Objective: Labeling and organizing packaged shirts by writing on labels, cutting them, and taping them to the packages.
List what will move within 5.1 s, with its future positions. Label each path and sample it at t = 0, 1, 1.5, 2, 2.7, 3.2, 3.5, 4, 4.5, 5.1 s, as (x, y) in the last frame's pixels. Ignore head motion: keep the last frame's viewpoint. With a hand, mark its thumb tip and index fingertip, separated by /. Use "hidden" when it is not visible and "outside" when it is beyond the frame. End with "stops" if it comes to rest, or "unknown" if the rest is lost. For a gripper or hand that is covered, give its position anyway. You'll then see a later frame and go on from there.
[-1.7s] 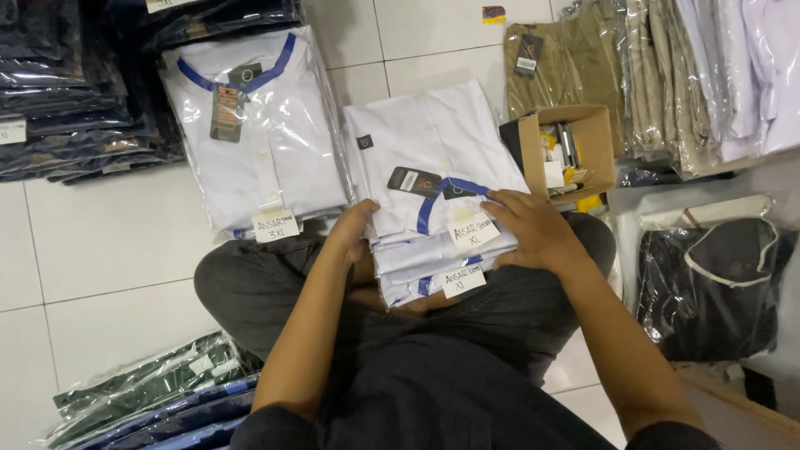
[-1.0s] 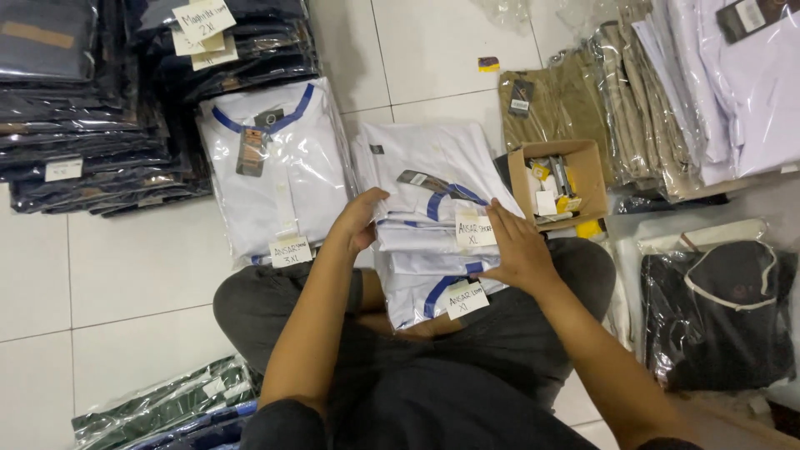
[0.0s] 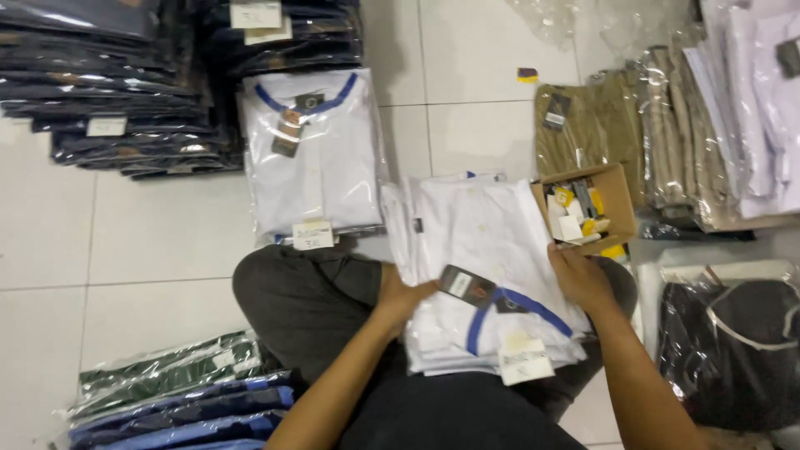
bundle of bagged white shirts labeled Ansar Short XL: (485, 275) (496, 283) (380, 223) (303, 167) (306, 157) (351, 150) (346, 144) (343, 148) (341, 143) (348, 140)
left hand: (448, 285)/(414, 266) (407, 320)/(388, 253) (306, 216)/(272, 186) (230, 159)/(195, 149) (208, 187)/(239, 201) (275, 192)/(287, 192) (293, 182)/(277, 171) (304, 201)/(278, 188) (330, 266)/(282, 187) (314, 244)/(273, 182)
right hand: (552, 247)/(553, 259) (581, 296)/(576, 269) (444, 178)/(455, 184) (367, 110)/(372, 110) (379, 115)/(372, 122) (397, 128)/(391, 140) (424, 149)/(422, 133) (419, 203)/(402, 168) (411, 228)/(432, 167) (398, 246)/(418, 172)

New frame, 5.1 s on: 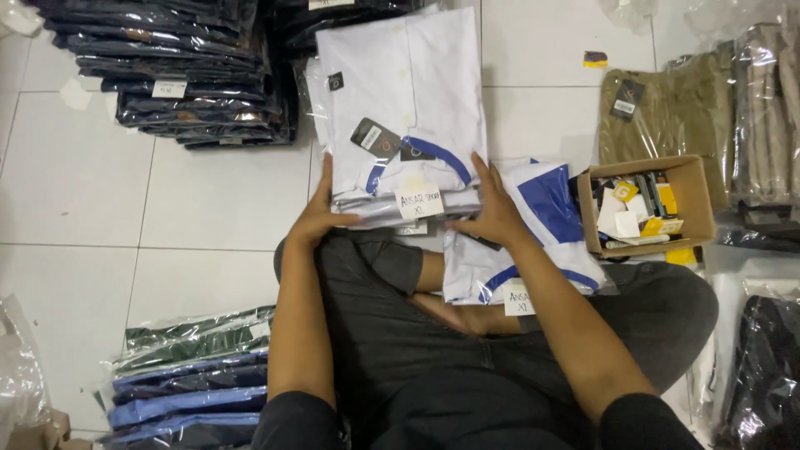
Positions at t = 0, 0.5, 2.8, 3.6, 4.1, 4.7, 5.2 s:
bundle of bagged white shirts labeled Ansar Short XL: (404, 115) (399, 122) (403, 139) (406, 122) (393, 122) (399, 129) (400, 129)
bagged white shirt with blue panel labeled Ansar Long XL: (525, 234) (525, 234) (525, 234) (525, 234) (516, 218) (528, 229) (611, 150)
left hand: (363, 218)/(327, 153) (336, 173)/(322, 160) (305, 141)/(303, 118) (332, 145)/(323, 141) (331, 140)/(310, 116) (338, 149)/(318, 125) (337, 162)/(321, 130)
right hand: (446, 226)/(473, 151) (439, 209)/(437, 159) (465, 119)/(476, 91) (509, 135)/(518, 123) (558, 230)/(585, 224) (568, 229)/(570, 223) (653, 156)/(652, 117)

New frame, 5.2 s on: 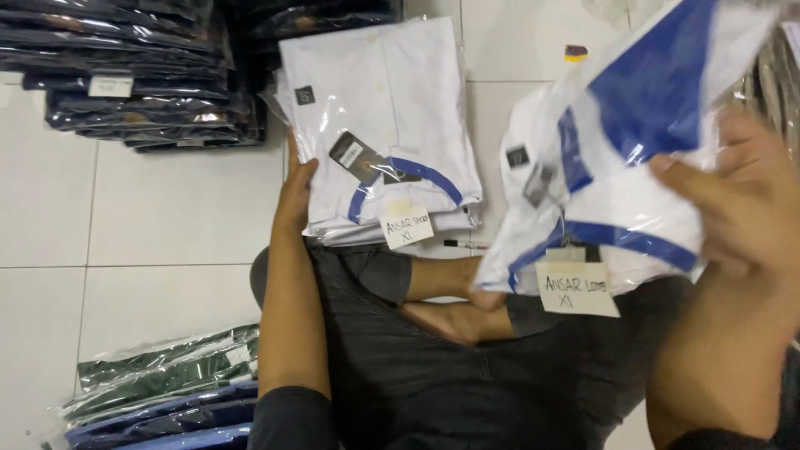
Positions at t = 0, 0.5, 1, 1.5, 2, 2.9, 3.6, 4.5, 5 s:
bundle of bagged white shirts labeled Ansar Short XL: (381, 127) (385, 239) (385, 237) (394, 249) (481, 244) (485, 113) (478, 15) (481, 0) outside
bagged white shirt with blue panel labeled Ansar Long XL: (619, 162) (385, 135) (373, 130) (387, 143) (496, 138) (491, 5) outside outside outside
stack of bagged white shirts labeled Ansar 3XL: hidden hidden hidden hidden hidden (481, 119) (472, 37) (472, 25) (474, 17)
left hand: (314, 166)/(295, 130) (292, 148)/(277, 122) (255, 148)/(268, 135) (316, 112)/(336, 111) unknown
right hand: (662, 169)/(661, 125) (460, 141)/(476, 127) (481, 102)/(488, 103) (501, 125)/(494, 123) (545, 109)/(529, 111) (534, 111)/(502, 108) (520, 29)/(493, 24) (469, 28)/(465, 33) (431, 36)/(430, 44)

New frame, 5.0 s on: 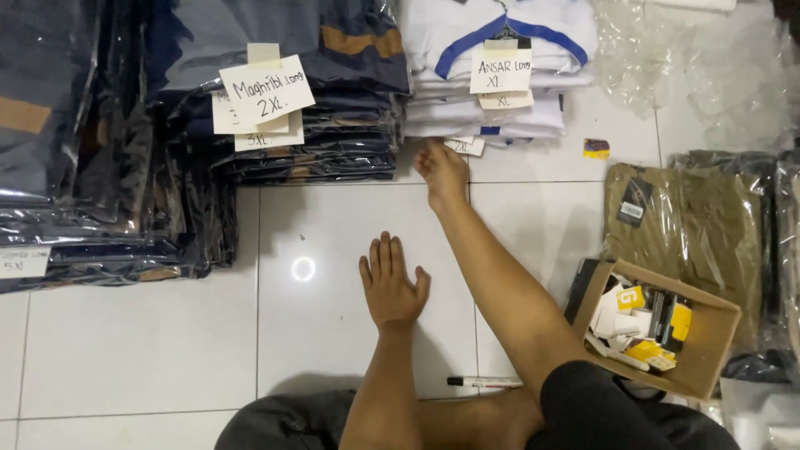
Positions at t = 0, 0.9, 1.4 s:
bundle of bagged white shirts labeled Ansar Short XL: (494, 96) (508, 116) (492, 107)
bagged white shirt with blue panel labeled Ansar Long XL: (500, 32) (513, 45) (510, 32)
stack of bagged white shirts labeled Ansar 3XL: (485, 122) (500, 134) (474, 131)
right hand: (431, 142)/(430, 148) (437, 143)/(435, 150) (456, 122)/(487, 56)

